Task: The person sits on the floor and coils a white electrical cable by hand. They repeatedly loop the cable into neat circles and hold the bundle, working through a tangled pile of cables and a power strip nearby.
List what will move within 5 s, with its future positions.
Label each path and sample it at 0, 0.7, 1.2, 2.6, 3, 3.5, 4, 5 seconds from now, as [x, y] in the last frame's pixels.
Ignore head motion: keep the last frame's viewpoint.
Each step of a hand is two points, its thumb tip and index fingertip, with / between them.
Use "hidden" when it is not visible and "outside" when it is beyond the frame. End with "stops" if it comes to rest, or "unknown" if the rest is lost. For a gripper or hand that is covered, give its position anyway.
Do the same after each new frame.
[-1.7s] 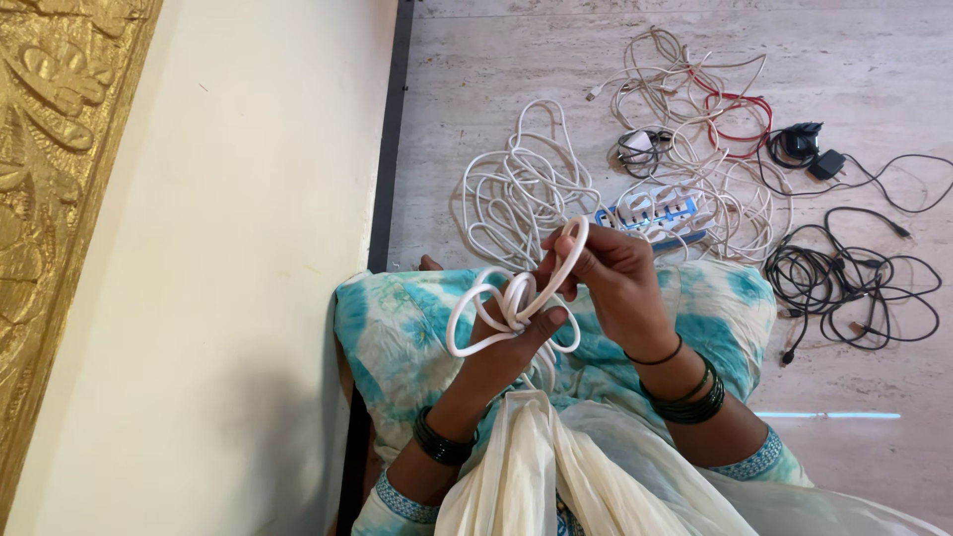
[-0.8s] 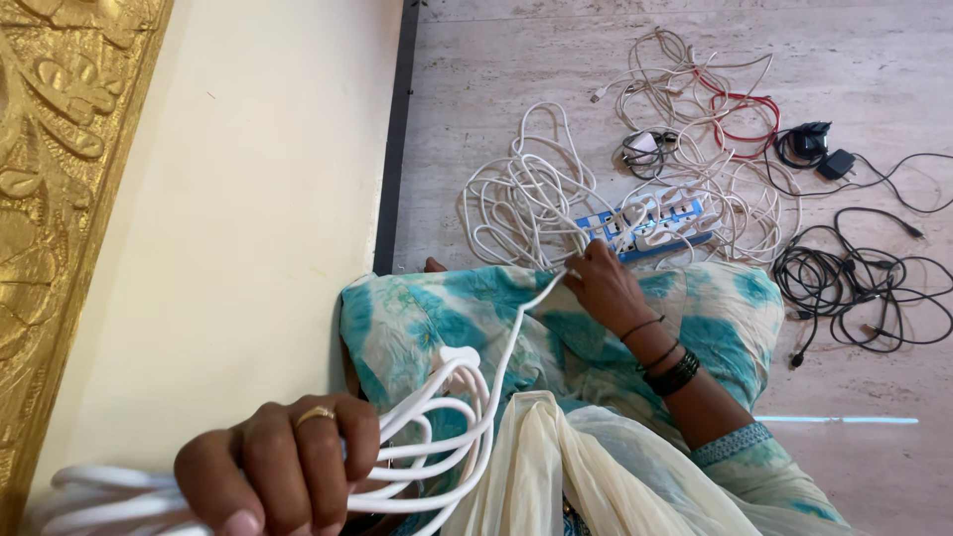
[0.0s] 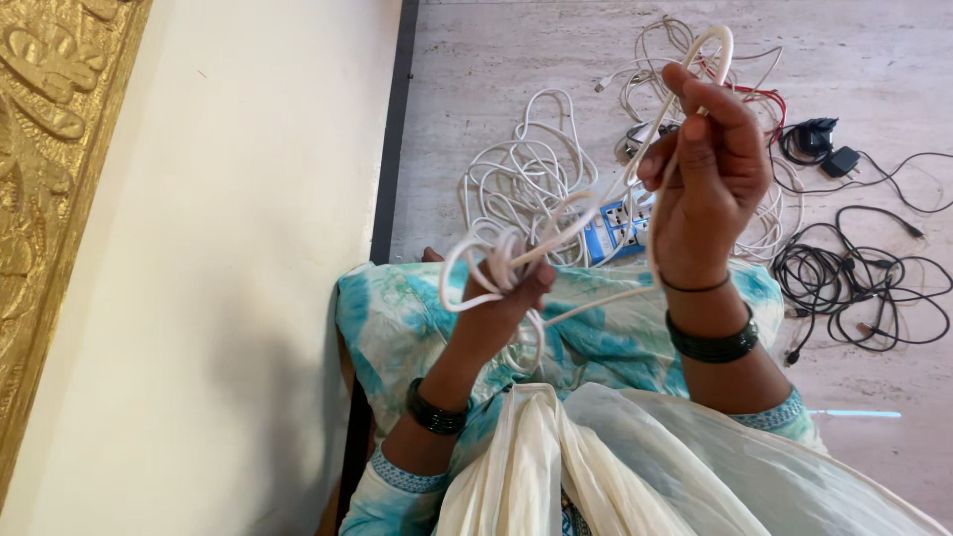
white electrical cable: [509, 271] [570, 294] [387, 292] [421, 269] [269, 407] [514, 278] [577, 316] [372, 295]
left hand: [548, 272]/[544, 272] [608, 305]/[600, 302] [414, 287]/[431, 280] [447, 252]/[435, 229] [290, 410]/[289, 356] [559, 297]/[547, 288] [623, 349]/[623, 324] [406, 277]/[414, 268]
right hand: [702, 126]/[695, 102] [651, 85]/[659, 45] [590, 139]/[592, 135] [531, 316]/[526, 293] [629, 224]/[630, 216] [766, 154]/[742, 73] [616, 94]/[631, 59] [620, 165]/[624, 156]

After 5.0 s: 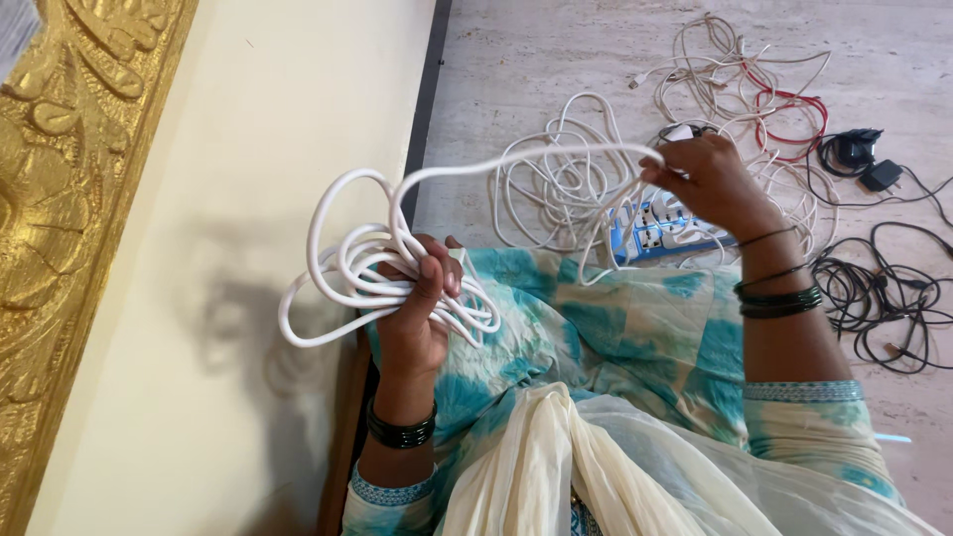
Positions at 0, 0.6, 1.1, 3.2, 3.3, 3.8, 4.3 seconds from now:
white electrical cable: [395, 280] [419, 267] [450, 261] [264, 357] [269, 355] [348, 465] [389, 485]
left hand: [434, 264]/[441, 256] [458, 249]/[457, 252] [479, 243]/[480, 243] [319, 342]/[337, 321] [332, 348]/[350, 325] [254, 480]/[289, 481] outside
right hand: [653, 167]/[658, 157] [753, 85]/[744, 46] [603, 301]/[583, 272] [617, 39]/[610, 3] [587, 101]/[573, 72] [527, 239]/[514, 268] [542, 113]/[542, 120]

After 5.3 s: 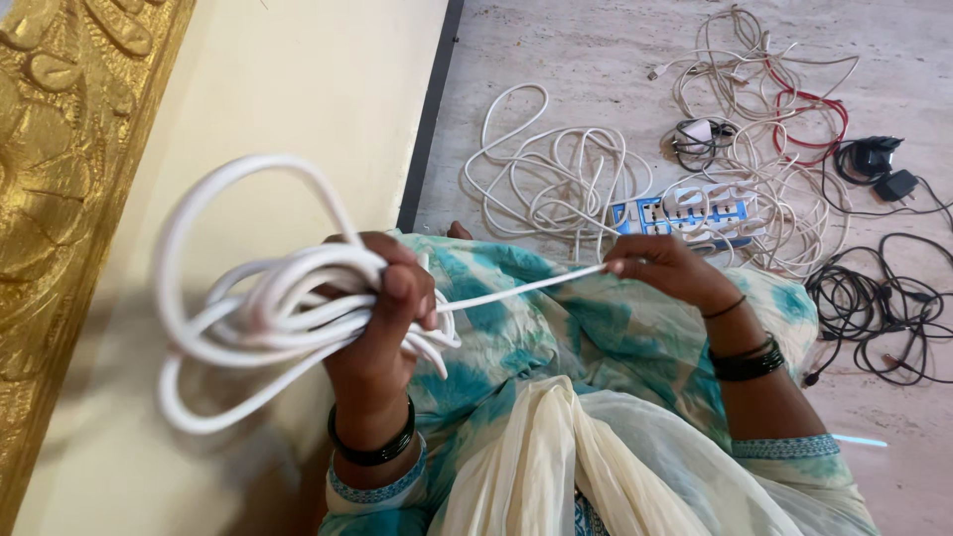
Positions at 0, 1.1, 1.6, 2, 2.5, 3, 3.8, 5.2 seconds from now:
white electrical cable: [320, 305] [509, 254] [553, 261] [525, 266] [464, 255] [529, 264] [451, 290] [516, 240]
left hand: [406, 278]/[406, 262] [546, 255]/[546, 252] [590, 270]/[592, 260] [563, 282]/[564, 275] [496, 240]/[492, 231] [560, 269]/[560, 258] [506, 305]/[503, 283] [549, 247]/[549, 221]
right hand: [609, 275]/[601, 274] [618, 164]/[602, 164] [632, 125]/[606, 109] [592, 171]/[588, 168] [564, 283]/[569, 254] [595, 198]/[579, 188] [558, 211]/[580, 170] [547, 203]/[536, 182]

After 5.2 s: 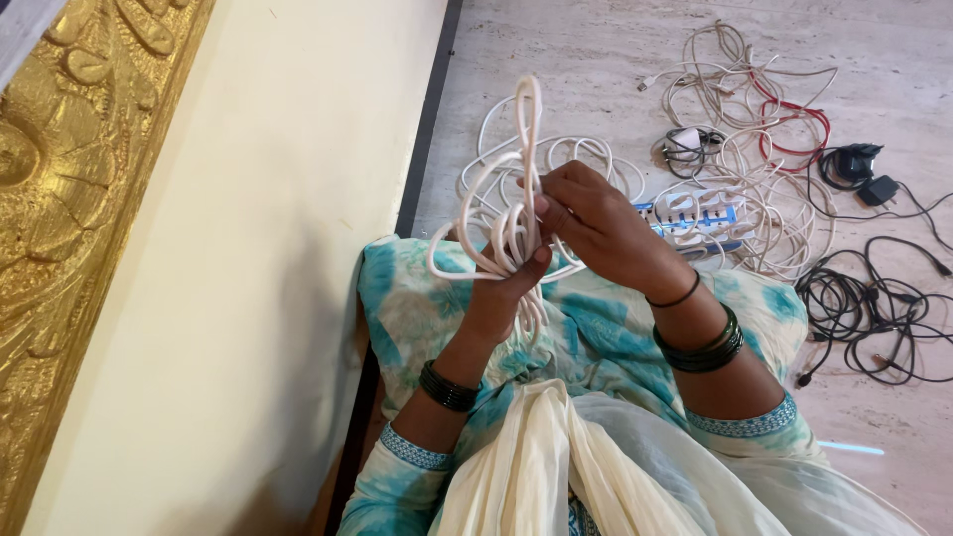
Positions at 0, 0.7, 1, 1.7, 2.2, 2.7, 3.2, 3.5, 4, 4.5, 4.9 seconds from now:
white electrical cable: [509, 246] [380, 350] [364, 335] [488, 265] [450, 266] [321, 324] [513, 271] [499, 275] [519, 275] [518, 285] [483, 297]
left hand: [543, 252]/[542, 227] [391, 394]/[417, 356] [402, 361]/[411, 320] [525, 263]/[520, 240] [480, 252]/[475, 229] [378, 335]/[379, 283] [542, 277]/[533, 244] [530, 279]/[519, 247] [541, 279]/[539, 255] [474, 273]/[530, 265] [511, 295]/[500, 266]
right hand: [539, 209]/[528, 189] [541, 262]/[531, 251] [660, 100]/[648, 121] [539, 257]/[533, 227] [562, 323]/[537, 255] [638, 259]/[635, 252] [566, 176]/[567, 172] [557, 194]/[559, 191] [544, 253]/[530, 200] [543, 247]/[534, 199] [533, 256]/[539, 199]

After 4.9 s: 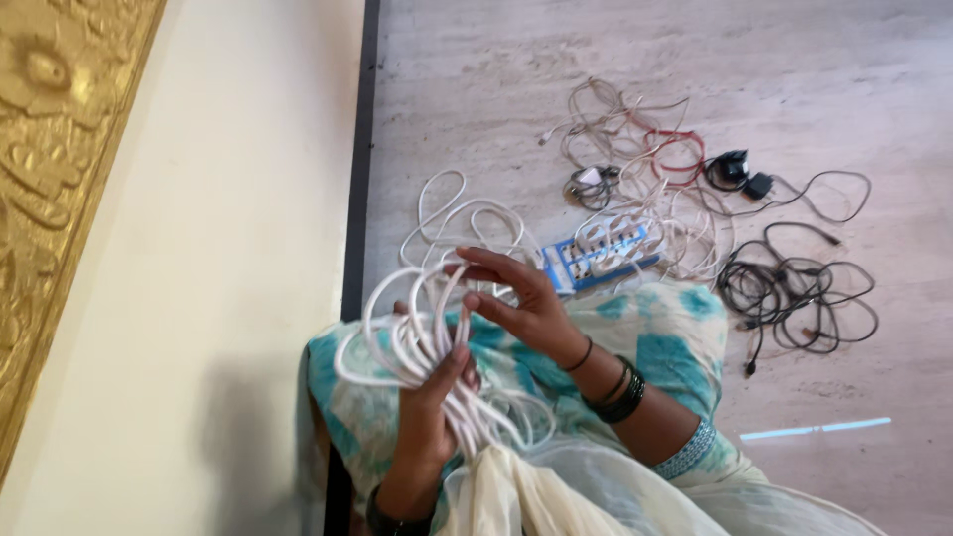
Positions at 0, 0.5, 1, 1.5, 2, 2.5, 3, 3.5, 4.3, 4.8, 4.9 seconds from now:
white electrical cable: [432, 357] [311, 433] [254, 413] [304, 392] [438, 326] [428, 319] [369, 351] [293, 468] [455, 331] [442, 320] [412, 326]
left hand: [460, 349]/[447, 324] [349, 449]/[358, 410] [231, 402]/[246, 380] [318, 378]/[326, 342] [469, 332]/[461, 312] [461, 307]/[450, 282] [404, 337]/[393, 308] [318, 475]/[287, 425] [482, 326]/[475, 304] [465, 317]/[457, 309] [439, 311]/[435, 308]
right hand: [466, 310]/[458, 259] [484, 313]/[485, 307] [674, 156]/[670, 118] [512, 302]/[491, 252] [496, 238]/[465, 247] [481, 316]/[448, 280] [506, 282]/[492, 268] [539, 359]/[532, 374] [498, 312]/[490, 295] [475, 305]/[483, 260] [468, 352]/[474, 285]

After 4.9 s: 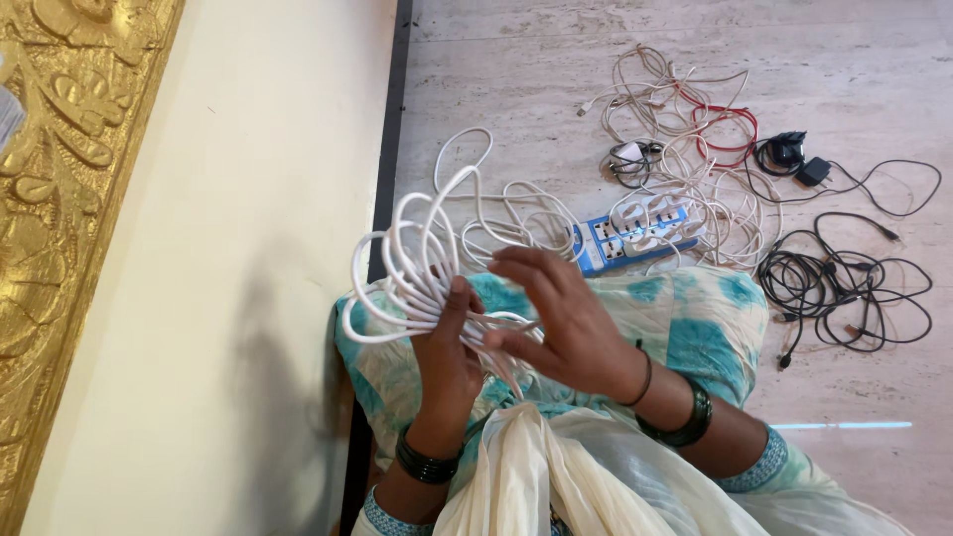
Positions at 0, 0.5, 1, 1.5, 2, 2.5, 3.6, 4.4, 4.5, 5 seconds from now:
white electrical cable: [432, 298] [428, 302] [443, 304] [403, 381] [412, 353] [433, 304] [340, 477] [452, 337] stops
left hand: [460, 284]/[455, 281] [436, 294]/[438, 289] [472, 305]/[464, 298] [422, 403]/[442, 378] [437, 359]/[439, 345] [454, 296]/[445, 264] [326, 527]/[351, 501] [463, 325]/[456, 305] [457, 330]/[448, 308] [467, 336]/[457, 317]
right hand: [491, 329]/[500, 260] [495, 407]/[479, 315] [483, 390]/[485, 338] [520, 274]/[532, 220] [530, 264]/[509, 262] [534, 342]/[517, 322] [494, 200]/[484, 177] [548, 346]/[536, 337] [543, 356]/[531, 347] [545, 399]/[523, 402]

